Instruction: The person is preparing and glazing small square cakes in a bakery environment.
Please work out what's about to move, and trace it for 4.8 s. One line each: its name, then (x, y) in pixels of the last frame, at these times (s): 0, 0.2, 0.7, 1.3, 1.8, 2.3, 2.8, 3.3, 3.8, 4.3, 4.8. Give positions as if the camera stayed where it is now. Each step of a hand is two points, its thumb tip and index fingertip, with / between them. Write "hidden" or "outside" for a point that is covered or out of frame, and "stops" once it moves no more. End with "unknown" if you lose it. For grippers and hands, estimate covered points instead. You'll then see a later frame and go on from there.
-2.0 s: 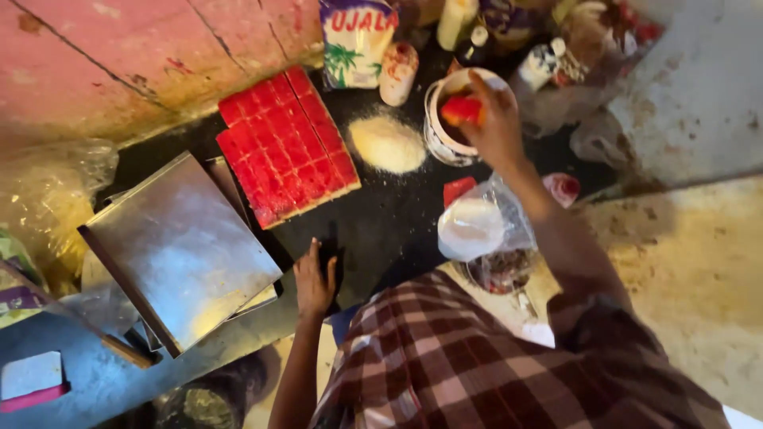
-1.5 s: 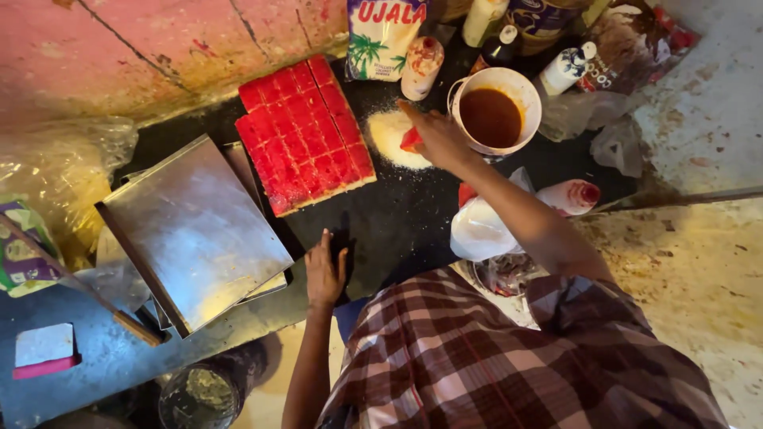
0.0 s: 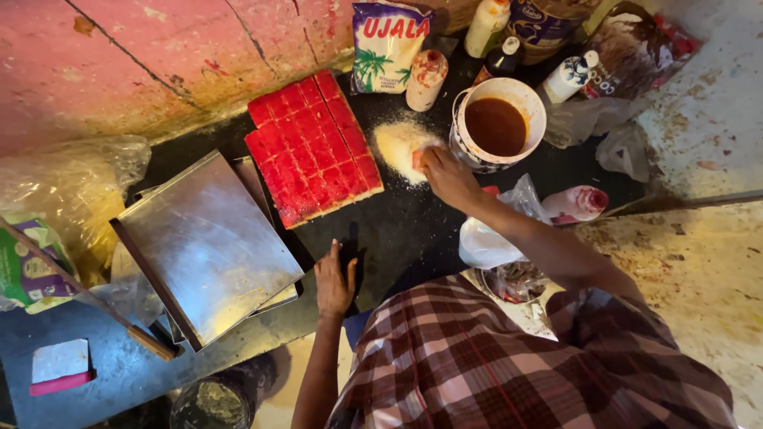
red-topped cake piece: (420, 160) (426, 167) (418, 157) (243, 211) (153, 239) (123, 232) stops
red-topped cake piece: (259, 111) (259, 111) (259, 111) (259, 111) (259, 111) (259, 111) (237, 111) (246, 107) (254, 120) (385, 211) (448, 141)
left hand: (355, 262)/(334, 241) (355, 262)/(333, 241) (353, 264)/(333, 243) (203, 334)/(173, 339) (207, 331)/(179, 328) (200, 334)/(173, 329) (196, 339)/(169, 335) (194, 339)/(167, 335) (196, 329)/(168, 326) (196, 320)/(171, 319) (260, 302)/(231, 298)
right hand: (424, 170)/(427, 159) (420, 177)/(433, 153) (417, 162)/(433, 143) (236, 221)/(239, 189) (142, 266)/(138, 223) (130, 246)/(103, 218) (198, 132)/(206, 116) (228, 120)/(220, 103) (229, 136)/(224, 104) (365, 233)/(372, 185) (427, 163)/(440, 108)

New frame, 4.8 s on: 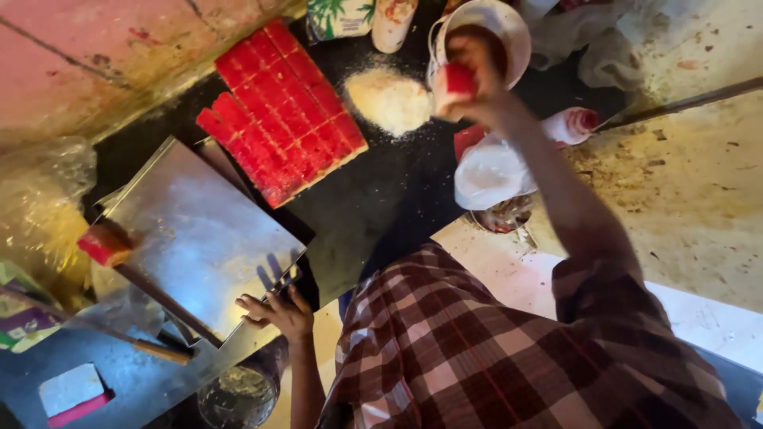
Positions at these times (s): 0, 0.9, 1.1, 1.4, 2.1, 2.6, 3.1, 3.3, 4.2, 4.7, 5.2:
red-topped cake piece: (455, 83) (492, 52) (480, 61) (512, 35) (484, 54) (488, 49) (507, 46) (525, 29) (423, 112) (416, 101) (424, 97)
left hand: (288, 288)/(260, 291) (298, 285)/(267, 284) (298, 286)/(266, 283) (297, 283)/(265, 281) (296, 279)/(264, 278) (297, 279)/(264, 277) (298, 283)/(266, 283) (299, 284)/(267, 284) (310, 286)/(283, 282) stops
right hand: (444, 113)/(451, 46) (491, 62)/(495, 23) (487, 70)/(493, 21) (532, 37)/outside (491, 71)/(492, 21) (488, 64)/(491, 23) (517, 58)/(512, 6) (533, 47)/outside (429, 124)/(418, 83) (423, 113)/(408, 71) (424, 109)/(425, 78)

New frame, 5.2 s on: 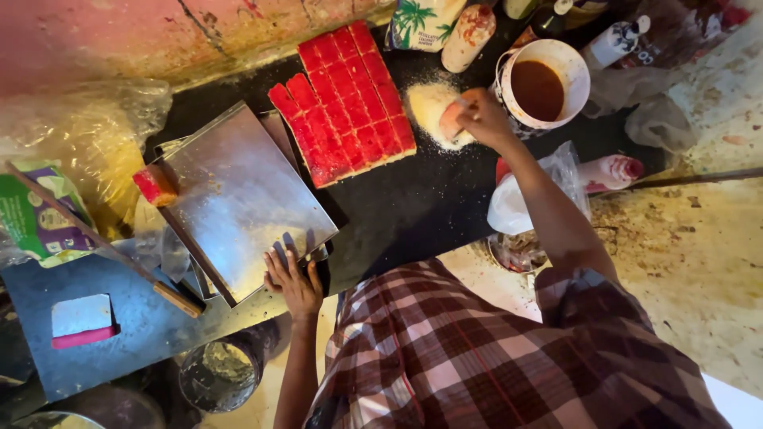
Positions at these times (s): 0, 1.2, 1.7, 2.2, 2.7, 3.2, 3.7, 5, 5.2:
red-topped cake piece: (459, 114) (394, 110) (170, 159) (155, 157) stops
red-topped cake piece: (309, 55) (309, 55) (309, 55) (309, 55) (309, 55) (293, 30) (289, 32) (419, 168) (498, 93)
left hand: (311, 262)/(288, 250) (278, 274)/(260, 260) (269, 274)/(261, 252) (261, 278)/(256, 252) (258, 270)/(246, 251) (268, 258)/(255, 240) (296, 267)/(291, 252) (294, 256)/(283, 244) (294, 259)/(283, 248)
right hand: (459, 122)/(467, 95) (390, 120)/(405, 88) (160, 181)/(165, 143) (157, 180)/(133, 135) (202, 139)/(195, 119) (264, 44)/(273, 29) (266, 35)/(264, 20) (414, 180)/(416, 133) (479, 119)/(498, 60)

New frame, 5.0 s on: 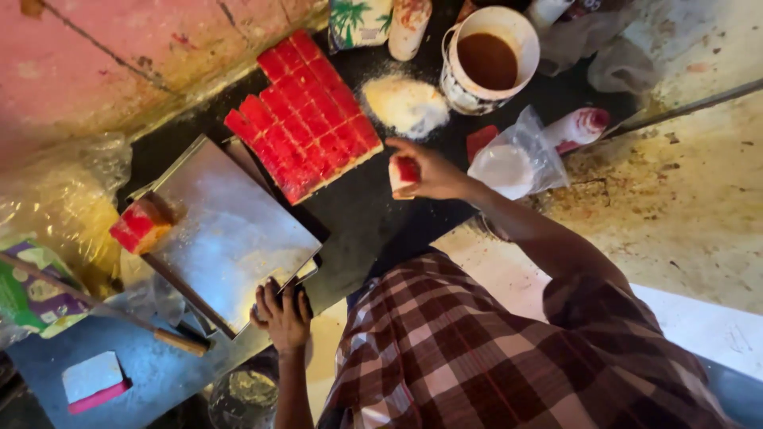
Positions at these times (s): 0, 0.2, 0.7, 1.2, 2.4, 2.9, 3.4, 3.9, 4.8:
red-topped cake piece: (404, 174) (468, 80) (482, 71) (479, 65) (478, 71) (480, 65) (499, 55) (419, 121) (410, 108)
right hand: (401, 192)/(391, 144) (451, 118)/(457, 51) (487, 82)/(483, 43) (483, 81)/(477, 52) (486, 82)/(475, 45) (484, 77)/(483, 41) (496, 71)/(506, 28) (431, 125)/(409, 99) (419, 107)/(419, 90)

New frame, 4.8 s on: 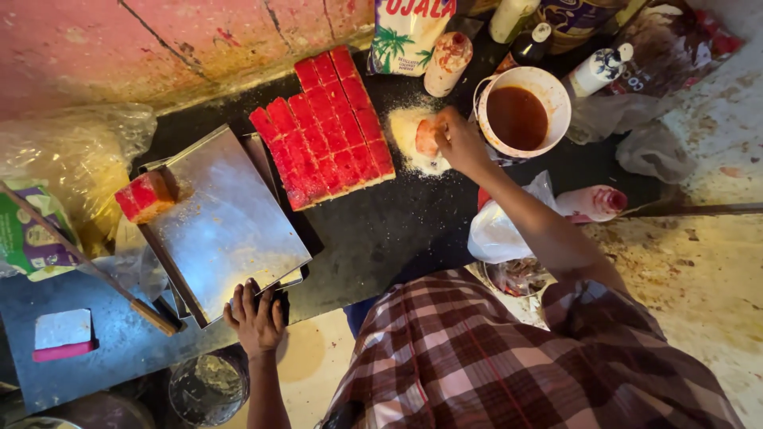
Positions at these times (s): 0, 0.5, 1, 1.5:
red-topped cake piece: (428, 136) (424, 137) (330, 142) (179, 181)
right hand: (436, 137)/(440, 122) (423, 135)/(440, 118) (340, 149)/(339, 136) (188, 203)/(184, 170)

